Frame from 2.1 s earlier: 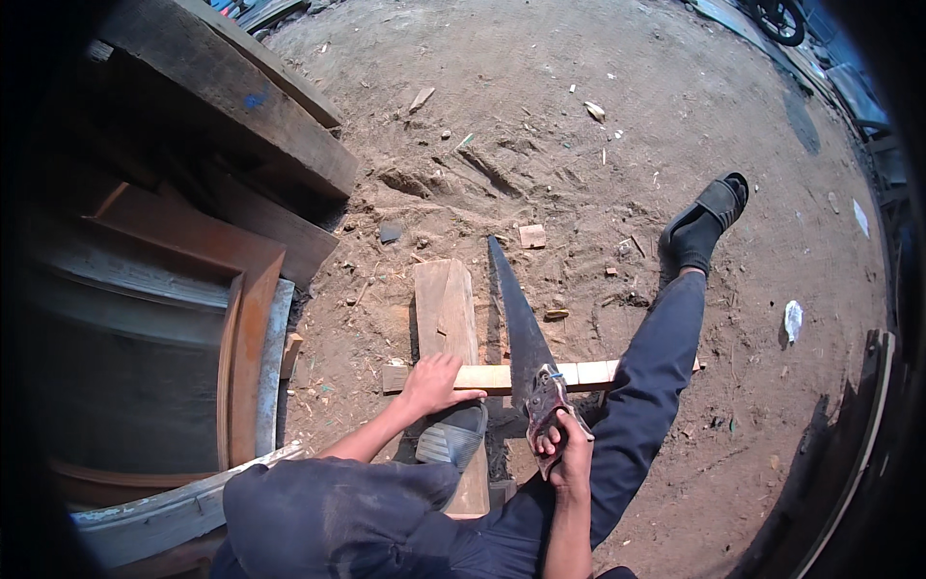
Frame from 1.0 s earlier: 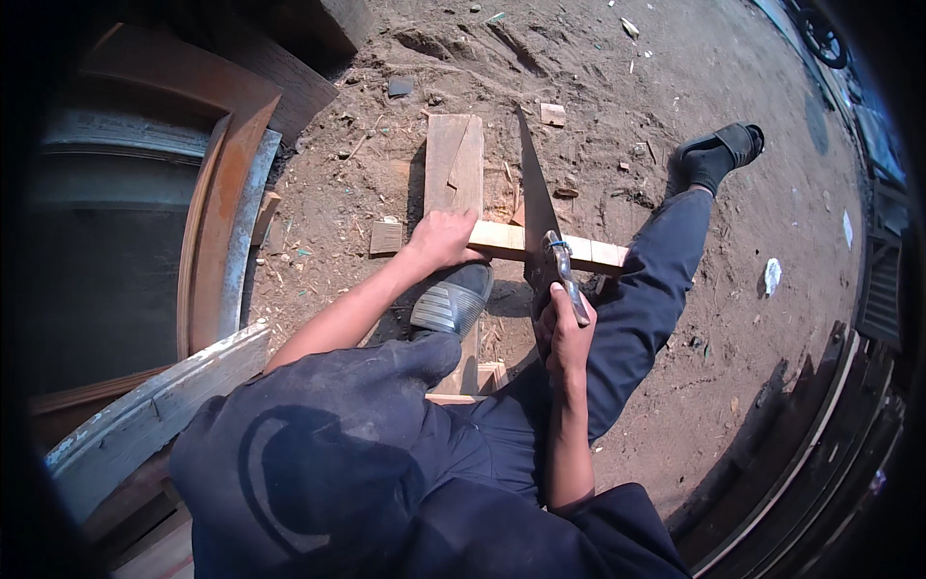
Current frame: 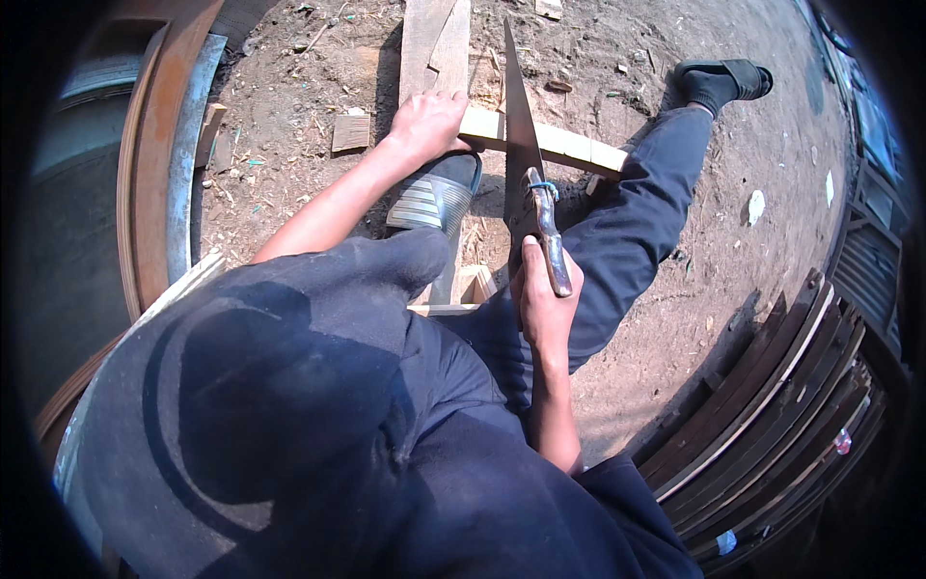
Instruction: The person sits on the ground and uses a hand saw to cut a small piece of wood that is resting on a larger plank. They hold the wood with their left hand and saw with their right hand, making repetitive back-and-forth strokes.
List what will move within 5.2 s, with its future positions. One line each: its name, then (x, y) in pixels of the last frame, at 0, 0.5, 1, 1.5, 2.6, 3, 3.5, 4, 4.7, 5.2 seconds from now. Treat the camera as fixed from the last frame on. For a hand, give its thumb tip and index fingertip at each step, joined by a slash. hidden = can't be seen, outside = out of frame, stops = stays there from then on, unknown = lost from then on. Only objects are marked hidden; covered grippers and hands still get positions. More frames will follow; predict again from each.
hand saw: (525, 159) (529, 173) (524, 147) (539, 123) (535, 156) (532, 166) (534, 149) (534, 135) (524, 171) (536, 145)
narrow wooden strip with cut marks: (550, 142) (552, 140) (548, 139) (569, 146) (557, 141) (555, 142) (559, 142) (562, 143) (552, 140) (564, 145)
right hand: (530, 240)/(528, 263) (532, 251)/(528, 273) (535, 219)/(530, 241) (538, 192)/(531, 215) (536, 224)/(528, 241) (524, 234)/(517, 249) (533, 217)/(527, 237) (527, 205)/(522, 224) (519, 245)/(514, 258) (513, 214)/(509, 231)

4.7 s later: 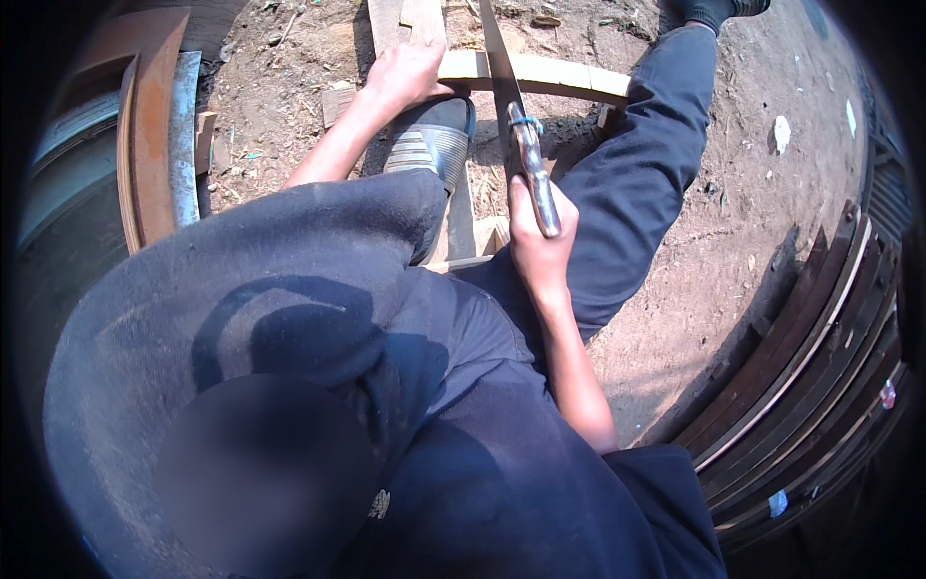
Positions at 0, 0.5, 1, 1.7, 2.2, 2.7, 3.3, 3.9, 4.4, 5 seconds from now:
hand saw: (509, 101) (515, 72) (506, 72) (510, 65) (525, 46) (610, 70) (539, 53) (531, 71) (533, 85) (524, 106)
narrow wooden strip with cut marks: (544, 74) (557, 77) (542, 74) (549, 76) (570, 84) (543, 71) (563, 49) (551, 56) (556, 81) (546, 80)
left hand: (450, 90)/(431, 55) (452, 90)/(431, 54) (447, 89)/(423, 57) (455, 90)/(433, 53) (460, 91)/(435, 54) (469, 89)/(432, 56) (466, 71)/(451, 18) (473, 79)/(452, 37) (469, 91)/(454, 47) (469, 94)/(462, 49)
right hand: (520, 180)/(518, 195) (507, 147)/(507, 167) (511, 149)/(510, 170) (519, 138)/(519, 162) (531, 95)/(524, 115) (608, 132)/(603, 148) (554, 124)/(551, 145) (545, 152)/(543, 172) (547, 167)/(546, 186) (542, 189)/(544, 211)

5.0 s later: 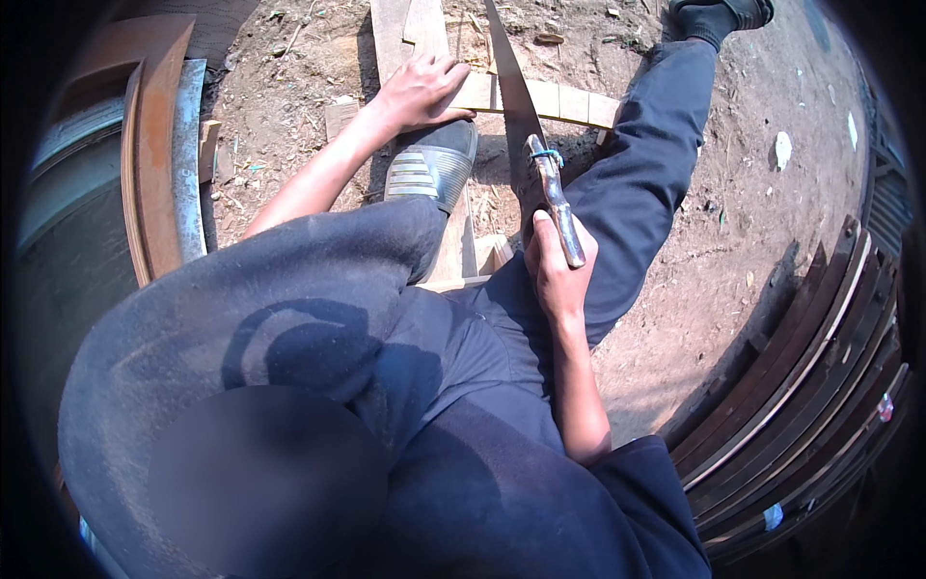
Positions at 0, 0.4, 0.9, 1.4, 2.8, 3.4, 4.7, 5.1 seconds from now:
hand saw: (524, 130) (525, 133) (512, 127) (518, 128) (547, 104) stops
narrow wooden strip with cut marks: (547, 100) (550, 101) (542, 99) (545, 99) (581, 104) stops
left hand: (471, 114)/(465, 68) (473, 117)/(470, 66) (471, 115)/(463, 67) (472, 113)/(456, 72) outside outside outside (264, 578)/(330, 573)
right hand: (540, 213)/(541, 235) (538, 219)/(538, 241) (523, 214)/(523, 237) (525, 215)/(525, 234) (528, 179)/(528, 200) stops

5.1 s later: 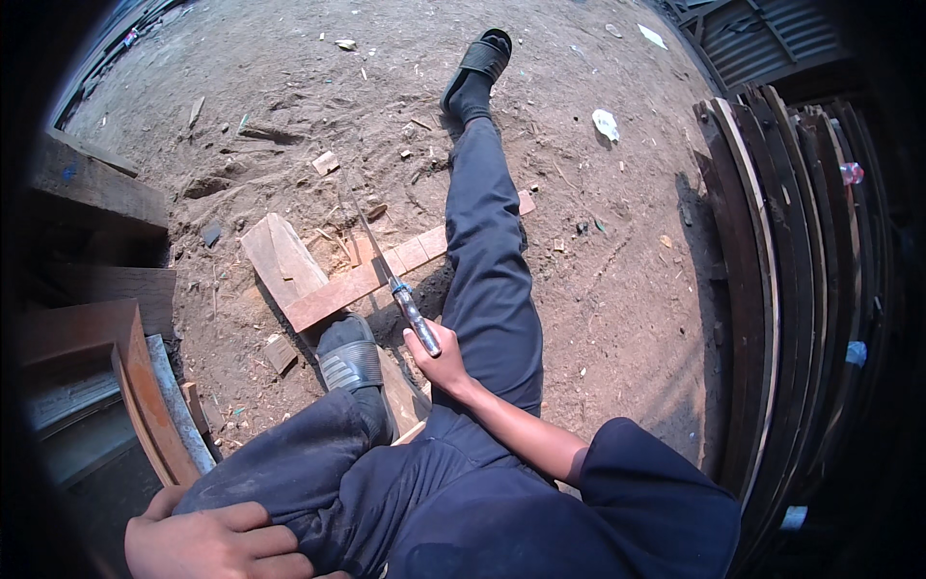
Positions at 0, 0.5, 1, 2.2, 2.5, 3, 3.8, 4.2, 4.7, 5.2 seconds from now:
hand saw: (391, 272) (390, 273) (388, 274) (380, 284) (378, 288) (385, 283) (377, 291) (372, 290) (357, 287) (371, 298)
narrow wooden strip with cut marks: (405, 256) (405, 256) (405, 256) (408, 260) (388, 265) (393, 264) (378, 262) (394, 235) (389, 236) (400, 244)
left hand: outside outside/(327, 578) outside/(324, 576) (339, 310)/(310, 288) (359, 304)/(328, 290) (353, 298)/(324, 272) (339, 304)/(316, 272) (330, 296)/(307, 271) (342, 285)/(317, 265) (350, 300)/(329, 290)
right hand: (408, 331)/(417, 342) (408, 332)/(417, 344) (407, 331)/(417, 344) (424, 333)/(434, 346) (428, 324)/(440, 341) (441, 329)/(452, 346) (430, 336)/(441, 352) (428, 336)/(437, 352) (406, 330)/(414, 344) (420, 339)/(431, 353)

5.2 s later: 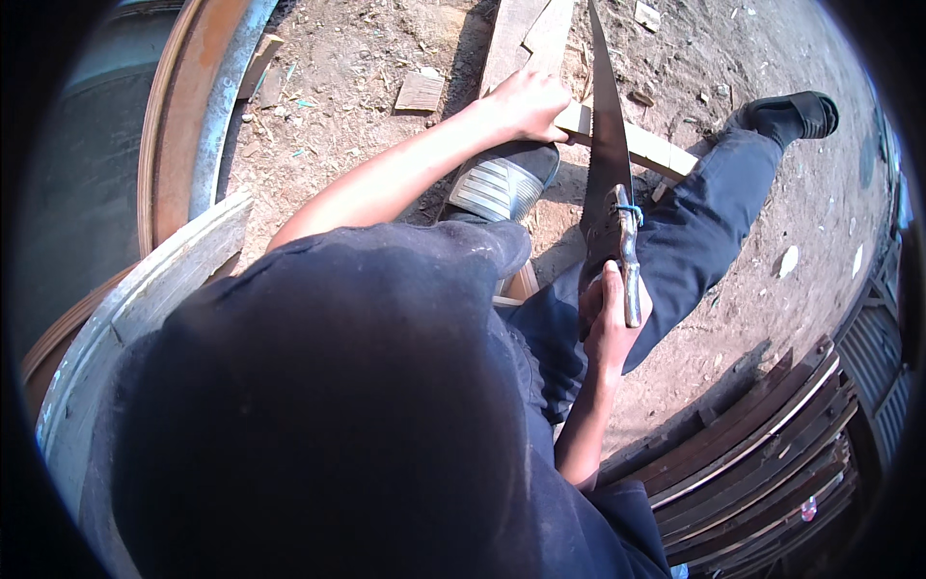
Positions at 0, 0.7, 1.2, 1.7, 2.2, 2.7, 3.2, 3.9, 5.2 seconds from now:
hand saw: (609, 174) (607, 147) (604, 169) (610, 178) (613, 156) (609, 138) (605, 140) (606, 150) (612, 146)
left hand: (555, 132)/(545, 100) (565, 148)/(545, 97) (552, 134)/(539, 103) (555, 135)/(544, 108) (554, 133)/(542, 106) (552, 136)/(537, 105) stops
right hand: (608, 260)/(600, 279) (605, 230)/(594, 251) (596, 248)/(586, 268) (610, 257)/(600, 275) (608, 229)/(600, 246) (615, 221)/(608, 238) (619, 230)/(610, 252) (602, 237)/(596, 256) (604, 242)/(597, 262)

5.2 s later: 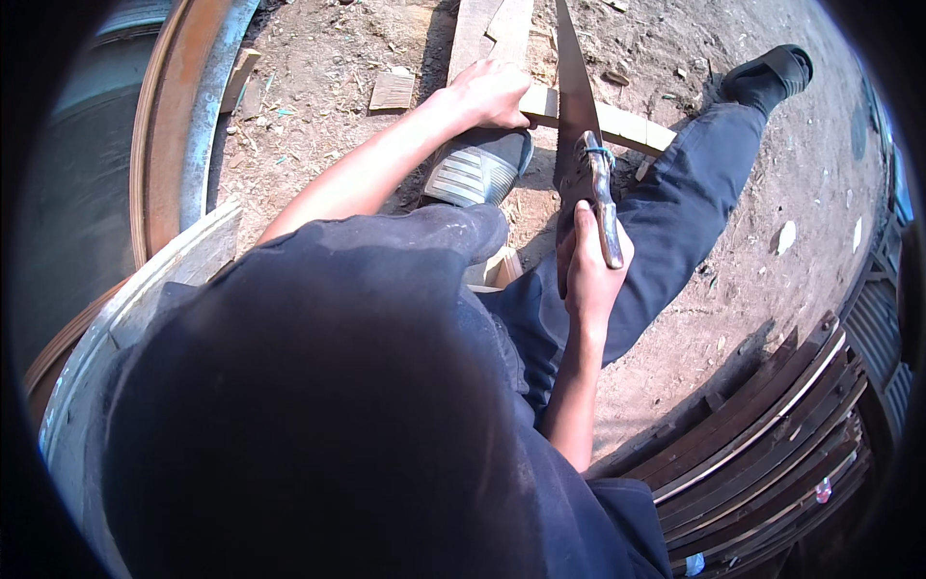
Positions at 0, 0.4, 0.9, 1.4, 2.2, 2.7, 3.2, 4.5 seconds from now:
hand saw: (579, 123) (566, 110) (578, 123) (574, 163) (568, 164) (567, 138) (575, 109) (563, 123)
left hand: (518, 119)/(508, 94) (515, 116)/(505, 94) (516, 120)/(508, 93) (519, 120)/(509, 92) (511, 121)/(503, 89) (511, 118)/(501, 87) (510, 120)/(501, 90) (515, 100)/(513, 69)
right hand: (579, 221)/(574, 242) (574, 208)/(569, 229) (577, 216)/(571, 236) (568, 241)/(560, 256) (560, 250)/(554, 266) (552, 224)/(546, 237) (556, 204)/(553, 219) (546, 203)/(540, 217)

